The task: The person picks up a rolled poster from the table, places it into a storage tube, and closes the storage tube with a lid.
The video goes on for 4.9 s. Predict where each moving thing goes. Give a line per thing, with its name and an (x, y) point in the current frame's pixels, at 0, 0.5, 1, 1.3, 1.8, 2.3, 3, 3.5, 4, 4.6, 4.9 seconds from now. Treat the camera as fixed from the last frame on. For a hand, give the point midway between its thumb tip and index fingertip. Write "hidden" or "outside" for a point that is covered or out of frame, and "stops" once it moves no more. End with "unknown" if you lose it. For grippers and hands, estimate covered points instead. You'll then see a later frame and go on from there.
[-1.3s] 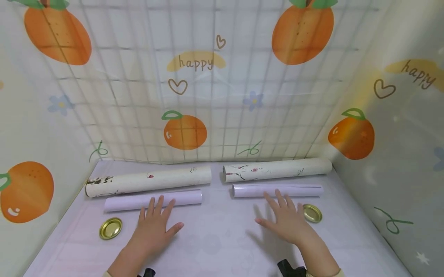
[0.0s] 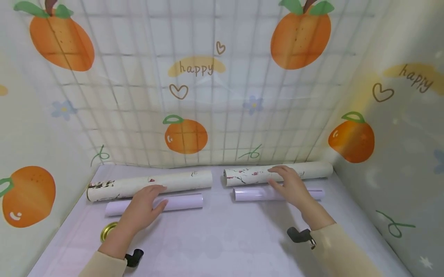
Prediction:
rolled lavender poster: (155, 205) (155, 205) (155, 205) (155, 205) (156, 205) (156, 205) (155, 206) (154, 200) (158, 189) (163, 187) (167, 189)
white tube with blossom print: (278, 173) (278, 173) (278, 173) (278, 173) (278, 173) (277, 174) (278, 176) (282, 171) (291, 176) (292, 194) (289, 198)
left hand: (183, 192) (184, 193) (189, 195) (189, 196) (189, 199) (190, 200) (190, 198) (188, 192) (190, 184) (195, 185) (199, 189)
right hand: (280, 173) (278, 167) (271, 168) (268, 170) (262, 172) (257, 172) (254, 173) (256, 165) (260, 166) (260, 181) (257, 185)

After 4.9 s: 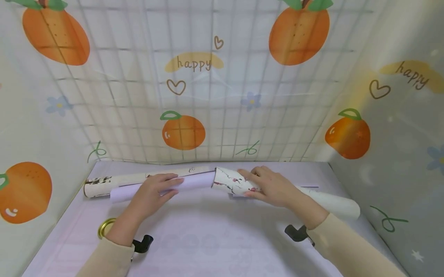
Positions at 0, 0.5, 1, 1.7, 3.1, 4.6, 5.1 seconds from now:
rolled lavender poster: (164, 185) (168, 187) (170, 189) (179, 189) (185, 187) (191, 192) (193, 192)
white tube with blossom print: (286, 194) (283, 200) (281, 202) stops
left hand: (196, 185) (200, 187) (201, 188) (212, 191) (192, 187) (204, 192) (210, 193)
right hand: (254, 181) (251, 185) (249, 188) (246, 190) (248, 190) (246, 192) (244, 193)

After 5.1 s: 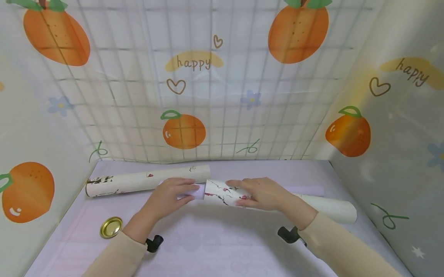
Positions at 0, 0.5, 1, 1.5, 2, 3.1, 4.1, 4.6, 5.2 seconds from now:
rolled lavender poster: (194, 191) (193, 191) (185, 188) (184, 190) (187, 193) (194, 196) (197, 197) (198, 196) (200, 198)
left hand: (211, 191) (208, 190) (190, 185) (187, 188) (193, 191) (206, 194) (209, 192) (211, 192) (215, 195)

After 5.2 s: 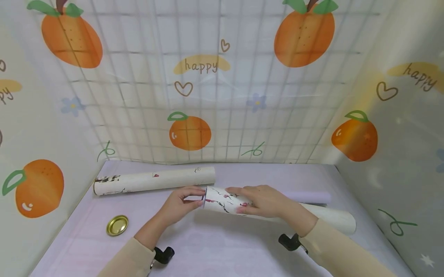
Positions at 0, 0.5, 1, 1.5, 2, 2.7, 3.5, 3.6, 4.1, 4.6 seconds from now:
left hand: (219, 196) (221, 196) (218, 197) (200, 199) (173, 202) (154, 208) (146, 219) (146, 221) (145, 224) (149, 217)

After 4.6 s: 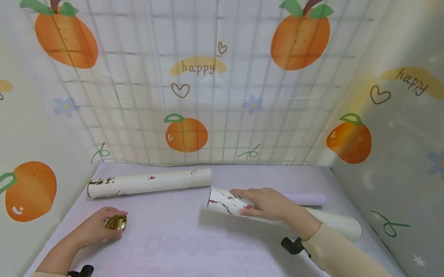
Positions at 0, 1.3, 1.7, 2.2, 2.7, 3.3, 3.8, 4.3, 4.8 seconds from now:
round gold lid: (117, 223) (148, 200) (161, 197) (176, 195) (190, 195) (199, 195) (203, 198) stops
left hand: (144, 220) (171, 197) (182, 193) (195, 192) (208, 192) (215, 193) (219, 195) stops

